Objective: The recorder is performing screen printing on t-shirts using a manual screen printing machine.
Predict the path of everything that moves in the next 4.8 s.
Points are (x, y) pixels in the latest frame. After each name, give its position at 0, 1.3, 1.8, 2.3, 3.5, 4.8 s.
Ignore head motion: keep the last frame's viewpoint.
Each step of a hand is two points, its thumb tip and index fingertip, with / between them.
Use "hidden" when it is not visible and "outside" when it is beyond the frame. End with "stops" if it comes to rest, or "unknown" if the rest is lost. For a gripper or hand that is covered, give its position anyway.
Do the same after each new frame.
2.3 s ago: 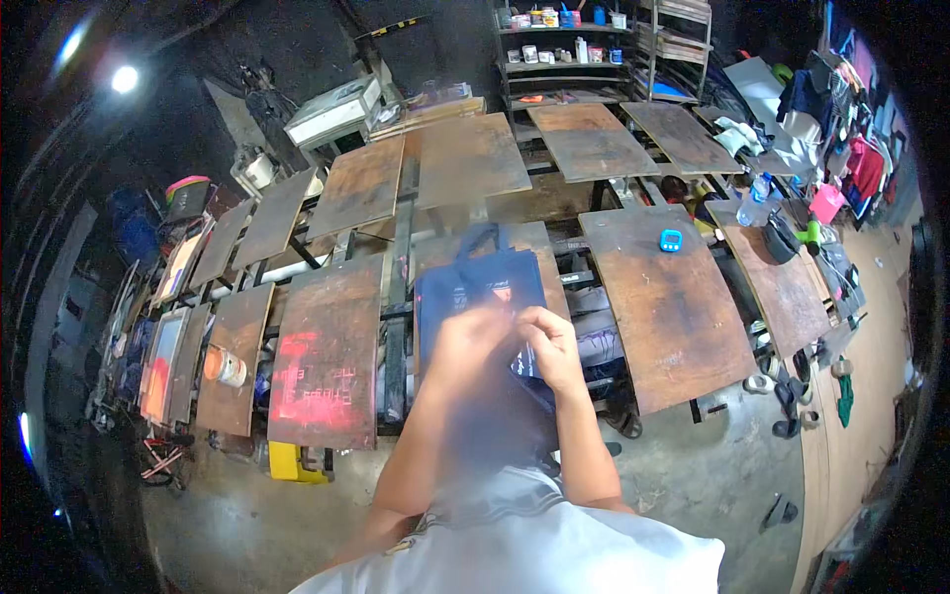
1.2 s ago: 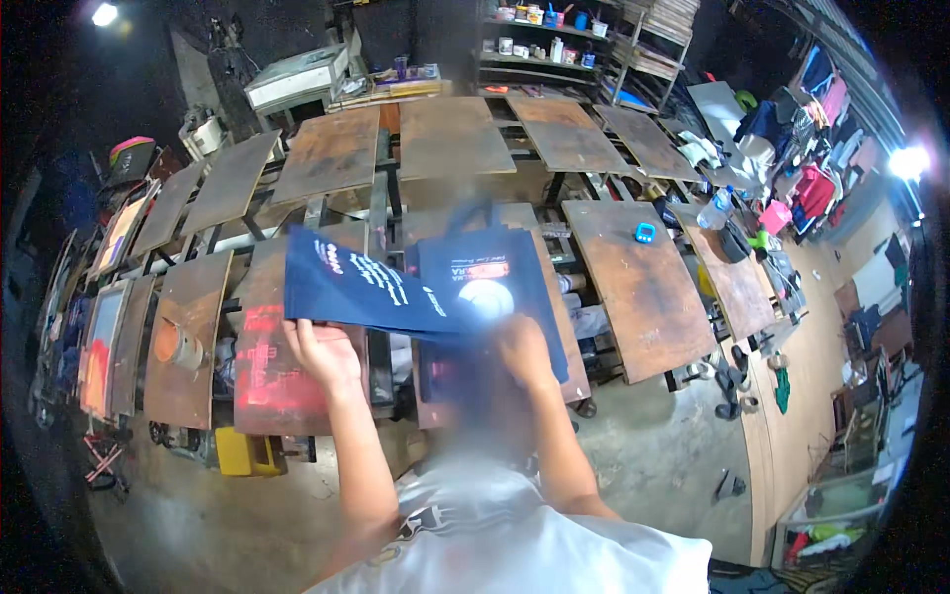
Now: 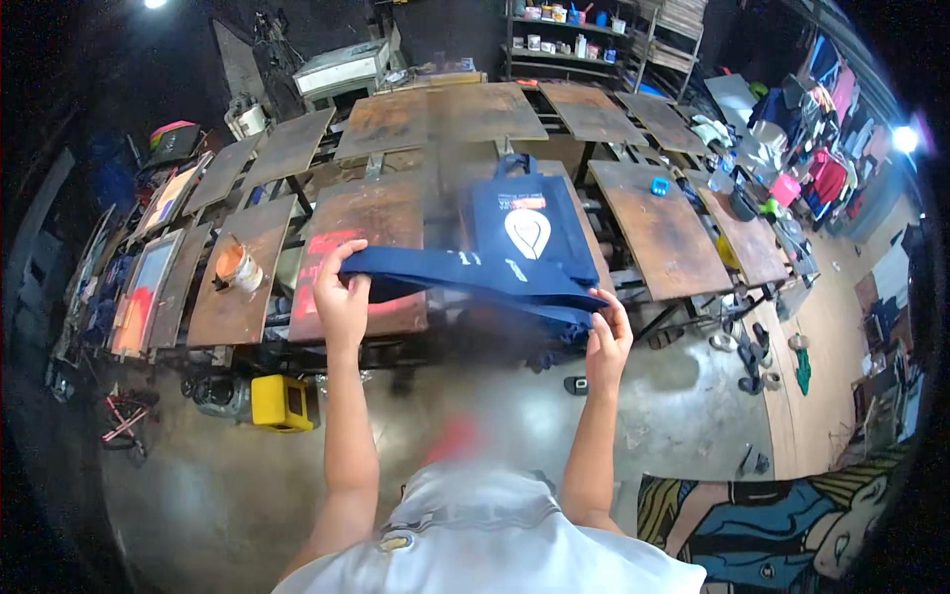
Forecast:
navy printed tote bag: (472, 279) (311, 306) (367, 257) (345, 275) (357, 269) (337, 278)
left hand: (361, 271)/(361, 243) (278, 395)/(280, 393) (326, 363)/(345, 365) (328, 323)/(352, 338) (291, 287)/(297, 280) (303, 323)/(305, 321)
right hand: (594, 316)/(599, 293) (366, 233)/(370, 226) (370, 313)/(369, 305) (338, 334)/(349, 342) (413, 296)/(405, 293) (350, 286)/(354, 274)

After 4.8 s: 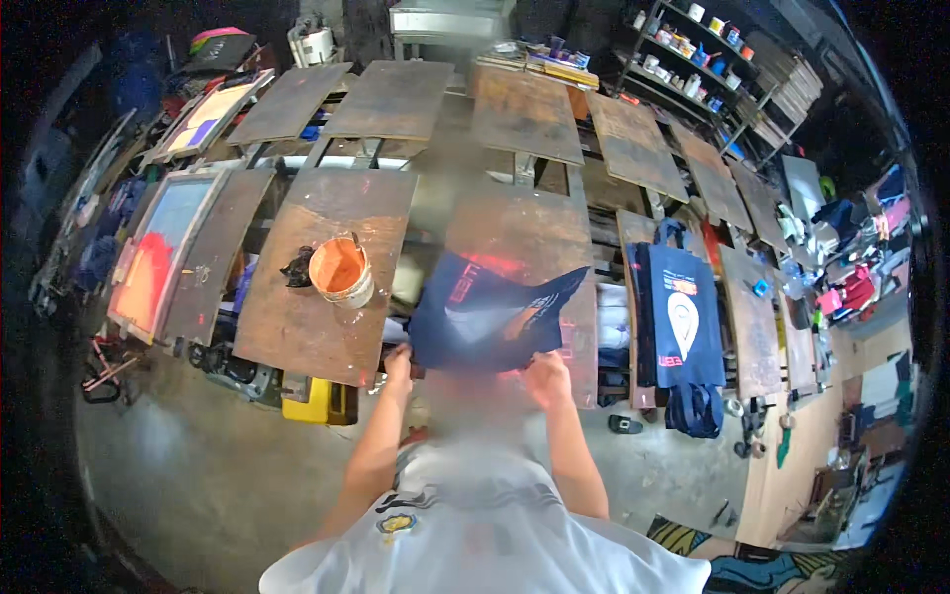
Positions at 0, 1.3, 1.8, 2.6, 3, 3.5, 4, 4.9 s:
navy printed tote bag: (487, 315) (493, 335) stops
left hand: (409, 343)/(410, 340) (404, 368)/(400, 372) (412, 375)/(409, 387) (423, 387)/(423, 387) (421, 386)/(423, 386) (425, 386)/(425, 386) (451, 360)/(438, 336) (435, 344)/(424, 332)
right hand: (536, 353)/(537, 335) (561, 400)/(565, 404) (567, 399)/(572, 404) (577, 403)/(581, 408) (574, 405)/(587, 403) (573, 405)/(577, 411) (554, 378)/(577, 360) (513, 327)/(536, 299)

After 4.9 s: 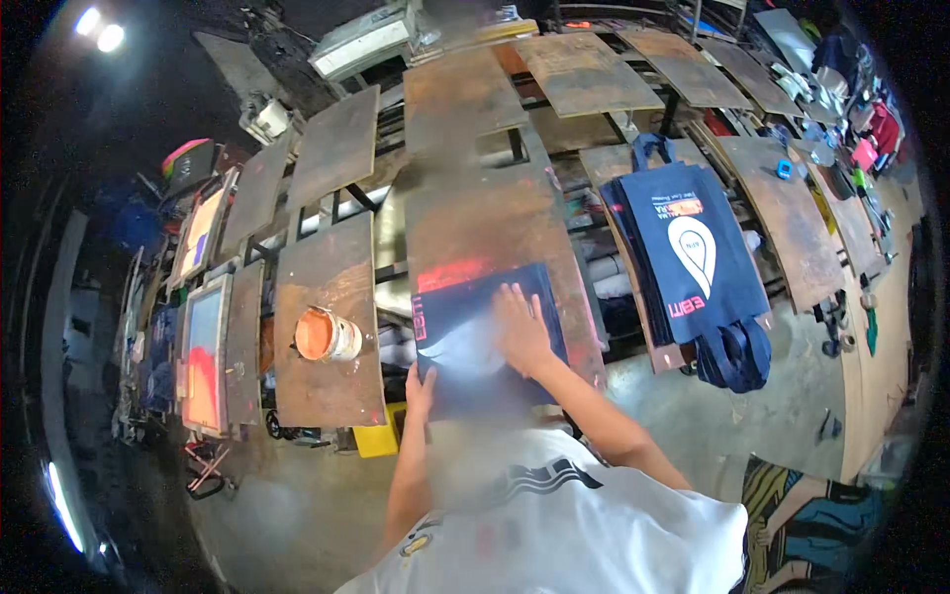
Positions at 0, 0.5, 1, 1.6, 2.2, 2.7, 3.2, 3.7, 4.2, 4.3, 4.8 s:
left hand: (433, 368)/(423, 359) (426, 373)/(415, 361) (424, 370)/(415, 366) (461, 386)/(438, 362) (506, 390)/(500, 357) (481, 400)/(476, 366) (459, 398)/(445, 370) (517, 371)/(504, 341) (513, 357)/(501, 326) (513, 361)/(501, 322) (513, 393)/(502, 313)
right hand: (486, 332)/(499, 295) (507, 298)/(527, 266) unknown

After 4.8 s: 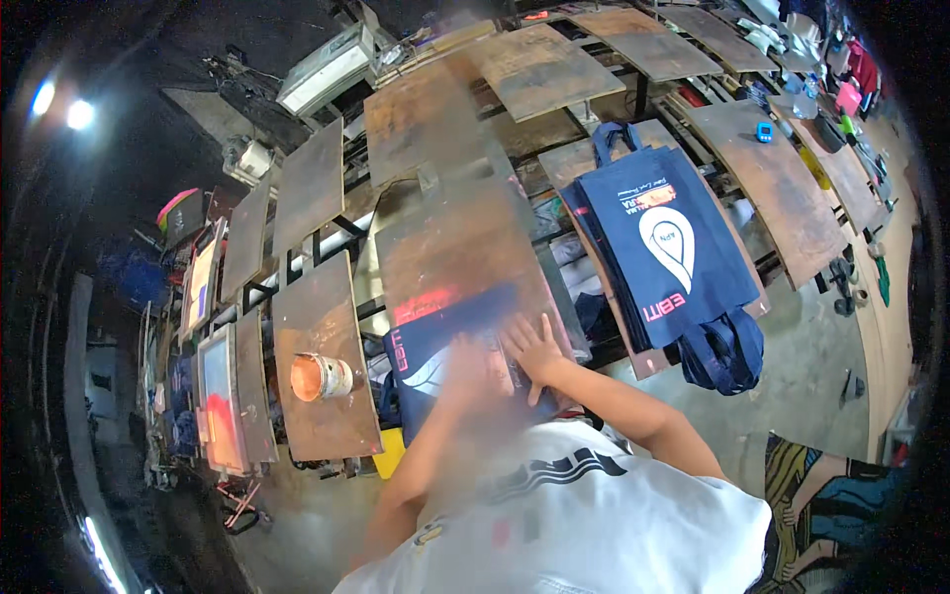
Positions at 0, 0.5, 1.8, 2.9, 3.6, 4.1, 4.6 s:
navy printed tote bag: (463, 361) (464, 367) (464, 367) (481, 363) (487, 354) (484, 360) (475, 362)
left hand: (500, 411)/(478, 335) (504, 410)/(474, 338) (506, 406)/(479, 335) (436, 401)/(446, 391) (455, 405)/(466, 399) (446, 408)/(463, 404) (433, 408)/(442, 409)
right hand: (537, 404)/(505, 334) (495, 349)/(494, 312) (547, 404)/(514, 334) (559, 401)/(526, 331) stops

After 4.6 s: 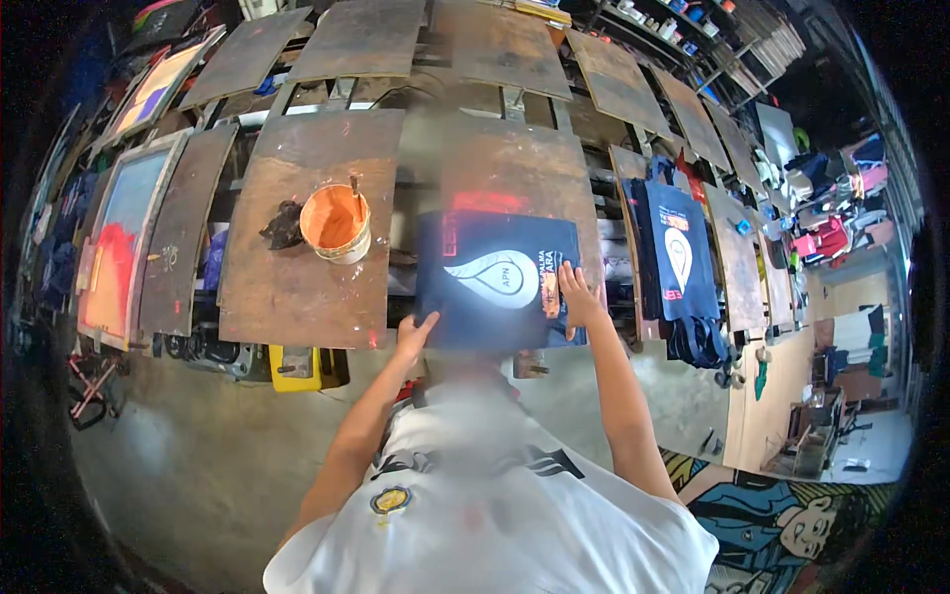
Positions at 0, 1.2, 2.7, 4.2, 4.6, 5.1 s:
left hand: (436, 313)/(434, 318) (518, 281)/(509, 246) (408, 302)/(394, 309) (514, 286)/(511, 258) (518, 288)/(515, 258) (439, 303)/(420, 279)

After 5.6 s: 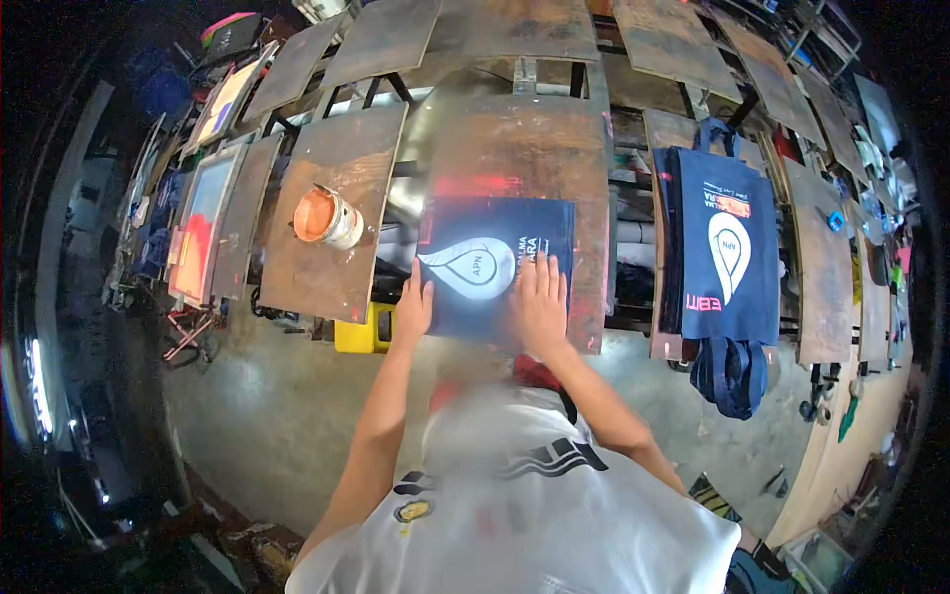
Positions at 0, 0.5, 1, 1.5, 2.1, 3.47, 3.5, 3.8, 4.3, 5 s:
navy printed tote bag: (494, 267) (488, 269) (478, 276) (460, 263) stops
left hand: (429, 284)/(413, 257) (424, 294)/(406, 270) (419, 385)/(418, 381) (391, 409)/(392, 403) (305, 343)/(314, 345) (196, 383)/(201, 381) (194, 381)/(199, 378) (184, 344)/(188, 343) (175, 306)/(177, 303) (175, 272)/(186, 279)
right hand: (516, 294)/(532, 260) (516, 325)/(537, 292) (504, 316)/(522, 284) (426, 320)/(423, 296) (384, 287)/(391, 278) (194, 334)/(193, 322) (197, 326)/(195, 312) (209, 292)/(214, 265) (219, 290)/(228, 269) (224, 289)/(235, 284)

